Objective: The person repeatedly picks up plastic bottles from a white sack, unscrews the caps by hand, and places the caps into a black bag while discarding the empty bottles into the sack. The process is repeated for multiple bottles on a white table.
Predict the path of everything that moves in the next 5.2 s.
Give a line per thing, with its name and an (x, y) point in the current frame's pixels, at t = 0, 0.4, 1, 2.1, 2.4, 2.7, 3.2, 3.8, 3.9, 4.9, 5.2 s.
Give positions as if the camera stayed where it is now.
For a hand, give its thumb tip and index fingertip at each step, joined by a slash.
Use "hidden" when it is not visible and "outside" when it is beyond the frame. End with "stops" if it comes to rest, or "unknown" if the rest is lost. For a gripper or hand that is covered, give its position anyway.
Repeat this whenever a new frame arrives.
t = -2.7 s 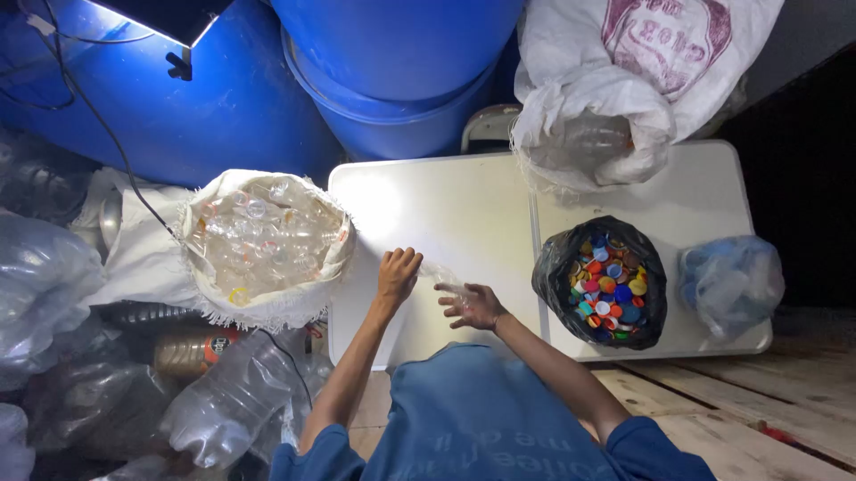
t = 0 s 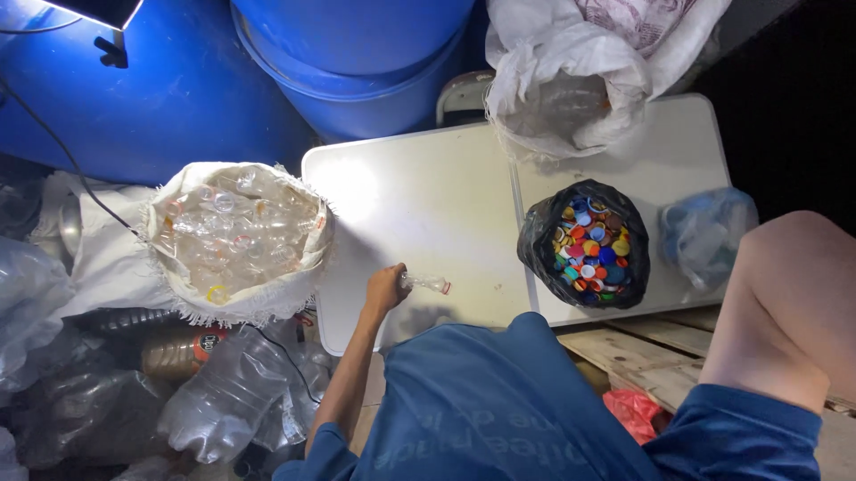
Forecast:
crushed clear plastic bottle with red neck ring: (423, 282) (417, 273) (417, 273) (426, 282) (422, 279) (419, 273) (431, 275) (432, 278) (433, 287) (439, 253) (442, 254)
left hand: (411, 287)/(405, 277) (405, 279)/(399, 268) (406, 268)/(404, 265) (430, 296)/(427, 288) (417, 295)/(417, 287) (416, 288)/(424, 273) (422, 279)/(413, 268) (433, 294)/(426, 296) (435, 300)/(430, 297) (433, 256)/(425, 250) (431, 268)/(428, 263)

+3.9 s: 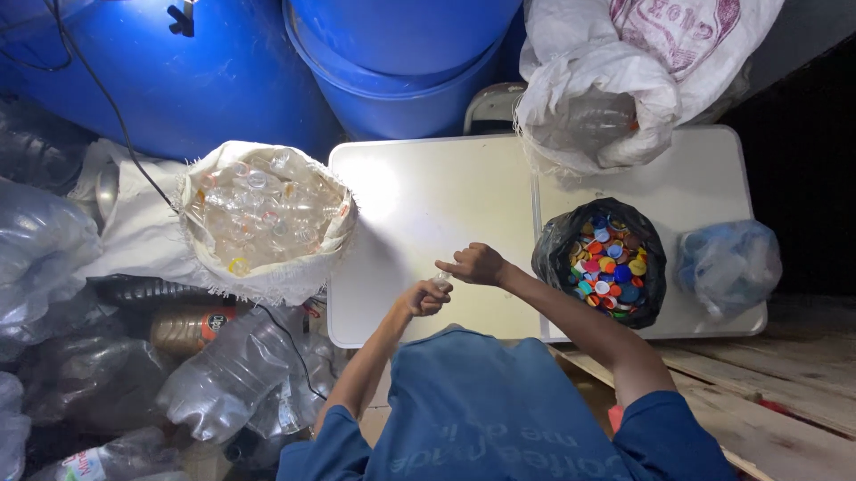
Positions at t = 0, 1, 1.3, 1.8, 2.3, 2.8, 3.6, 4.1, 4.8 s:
crushed clear plastic bottle with red neck ring: (441, 279) (451, 247) (454, 248) (449, 253) (389, 244) (229, 223) hidden hidden hidden
left hand: (441, 293)/(436, 290) (444, 249)/(437, 242) (441, 260)/(438, 255) (444, 270)/(439, 270) (375, 264)/(357, 244) (211, 234)/(197, 234) (188, 236)/(180, 222) (191, 240)/(182, 232) (468, 258)/(469, 244)
right hand: (451, 270)/(437, 263) (462, 265)/(454, 249) (470, 255)/(457, 243) (462, 251)/(456, 245) (407, 259)/(404, 233) (240, 234)/(223, 206) (201, 239)/(187, 212) (222, 247)/(202, 225) (549, 202)/(555, 190)

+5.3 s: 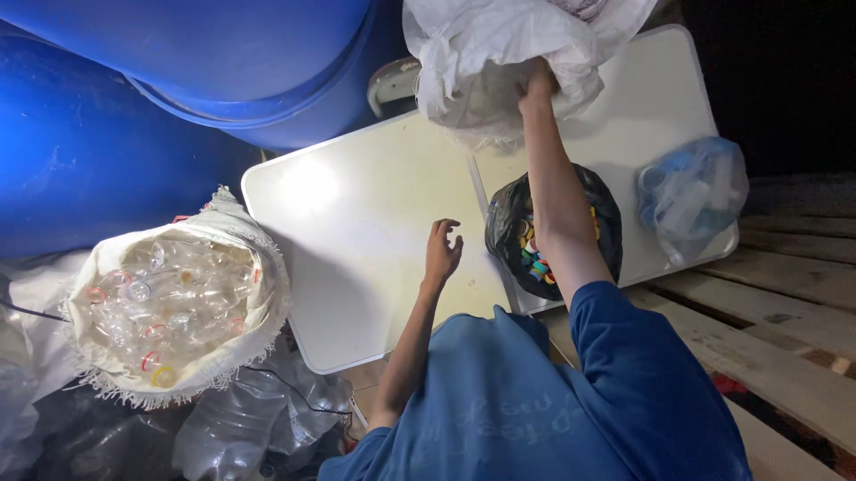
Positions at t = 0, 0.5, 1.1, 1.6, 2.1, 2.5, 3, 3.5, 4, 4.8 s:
small clear plastic bottle: (506, 91) (506, 131) (437, 249) (432, 269) (441, 292) (425, 251) (432, 256) (458, 262) (452, 252) (446, 242)
blue bottle cap: hidden (543, 115) (453, 240) (443, 265) (449, 269) (472, 250) (497, 252) (627, 241) hidden hidden
left hand: (461, 239)/(459, 225) (443, 239)/(434, 219) (431, 267)/(421, 240) (443, 268)/(423, 248) (450, 287)/(448, 264) (437, 261)/(417, 246) (444, 259)/(413, 241) (562, 260)/(575, 238) (484, 263)/(477, 244) (440, 273)/(425, 256)
right hand: (538, 62)/(539, 61) (509, 122)/(537, 114) (445, 230)/(455, 220) (432, 246)/(451, 239) (452, 252)/(444, 243) (478, 237)/(470, 229) (498, 246)/(494, 235) (600, 234)/(617, 223) (570, 245)/(578, 231) (430, 253)/(448, 223)

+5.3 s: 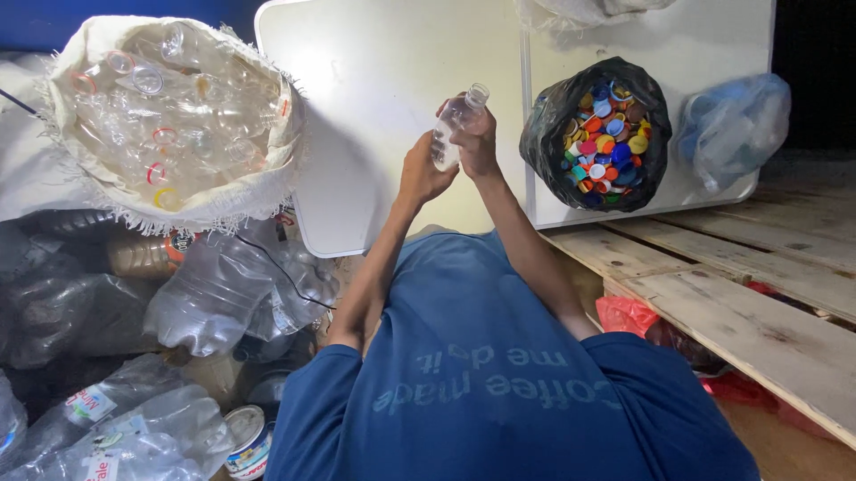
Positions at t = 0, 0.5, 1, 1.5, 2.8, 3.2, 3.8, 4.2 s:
small clear plastic bottle: (456, 128) (465, 146) (468, 171) (472, 140) (448, 186) (461, 181) (477, 133) (476, 133)
left hand: (454, 160)/(437, 131) (462, 177)/(464, 172) (462, 203)/(468, 197) (460, 172)/(438, 130) (440, 204)/(462, 198) (439, 188)/(477, 195) (477, 156)/(461, 128) (479, 163)/(469, 150)
right hand: (454, 140)/(452, 104) (460, 149)/(459, 126) (484, 183)/(465, 148) (499, 118)/(495, 109) (460, 187)/(460, 177) (456, 178)/(461, 169) (475, 95)/(480, 110) (471, 101)/(478, 112)

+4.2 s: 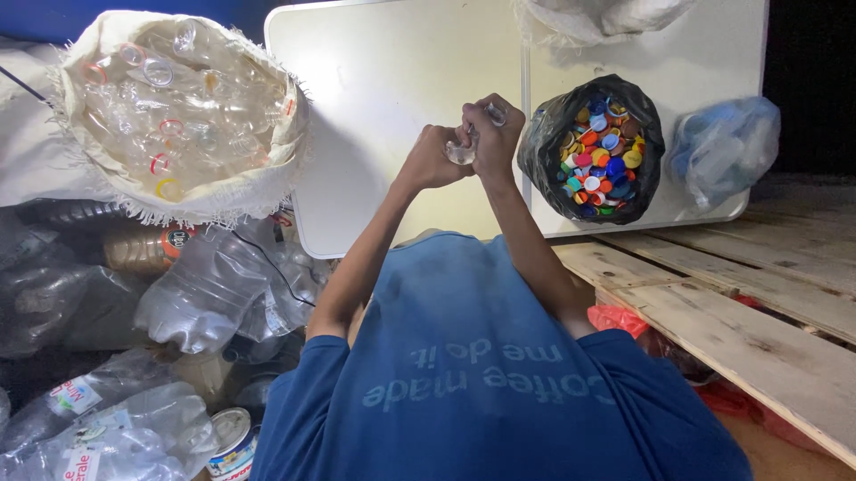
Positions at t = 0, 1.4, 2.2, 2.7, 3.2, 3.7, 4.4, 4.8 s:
small clear plastic bottle: (471, 136) (469, 144) (469, 138) (457, 120) (457, 137) (460, 137) (322, 150) (125, 139)
left hand: (473, 167)/(463, 154) (470, 180)/(459, 179) (469, 165)/(460, 149) (465, 141)/(446, 123) (461, 151)/(453, 126) (457, 173)/(456, 167) (318, 168)/(279, 139) (123, 174)/(64, 162)
right hand: (467, 106)/(474, 117) (469, 116)/(471, 126) (465, 118)/(472, 116) (442, 110)/(457, 92) (449, 129)/(459, 120) (454, 135)/(464, 124) (347, 156)/(338, 138) (165, 138)/(131, 111)

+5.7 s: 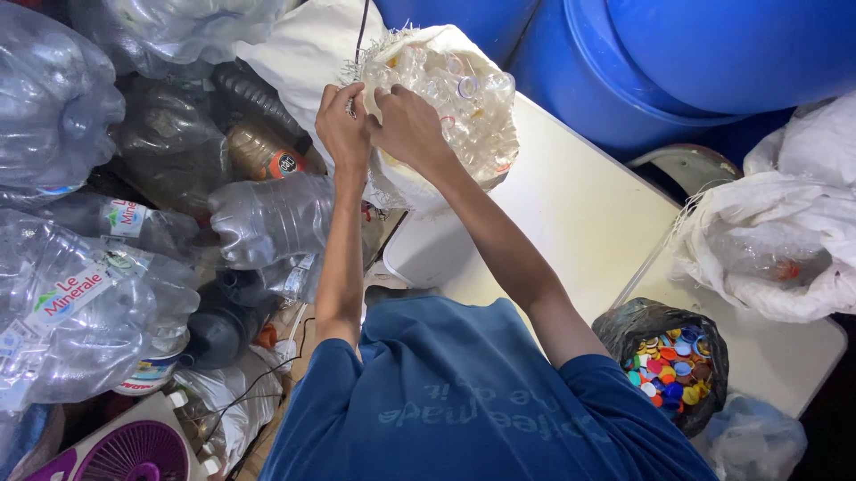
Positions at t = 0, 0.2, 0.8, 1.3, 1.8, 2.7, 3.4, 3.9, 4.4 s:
clear plastic bottle with red cap: (756, 255) (756, 255) (756, 255) (756, 255) (756, 255) (756, 255) (754, 276) (768, 284) (671, 300)
left hand: (359, 95)/(360, 86) (355, 95)/(357, 86) (346, 84)/(338, 71) (344, 90)/(341, 82) (346, 108)/(332, 92) (565, 284)/(568, 264) (676, 336)/(694, 319) (667, 319)/(673, 305) (648, 301)/(649, 282)
right hand: (373, 119)/(382, 100) (384, 133)/(387, 97) (372, 119)/(366, 87) (368, 129)/(363, 107) (360, 125)/(353, 99) (654, 326)/(664, 315) (741, 288)/(749, 280) (741, 297)/(741, 294) (649, 316)/(685, 321)

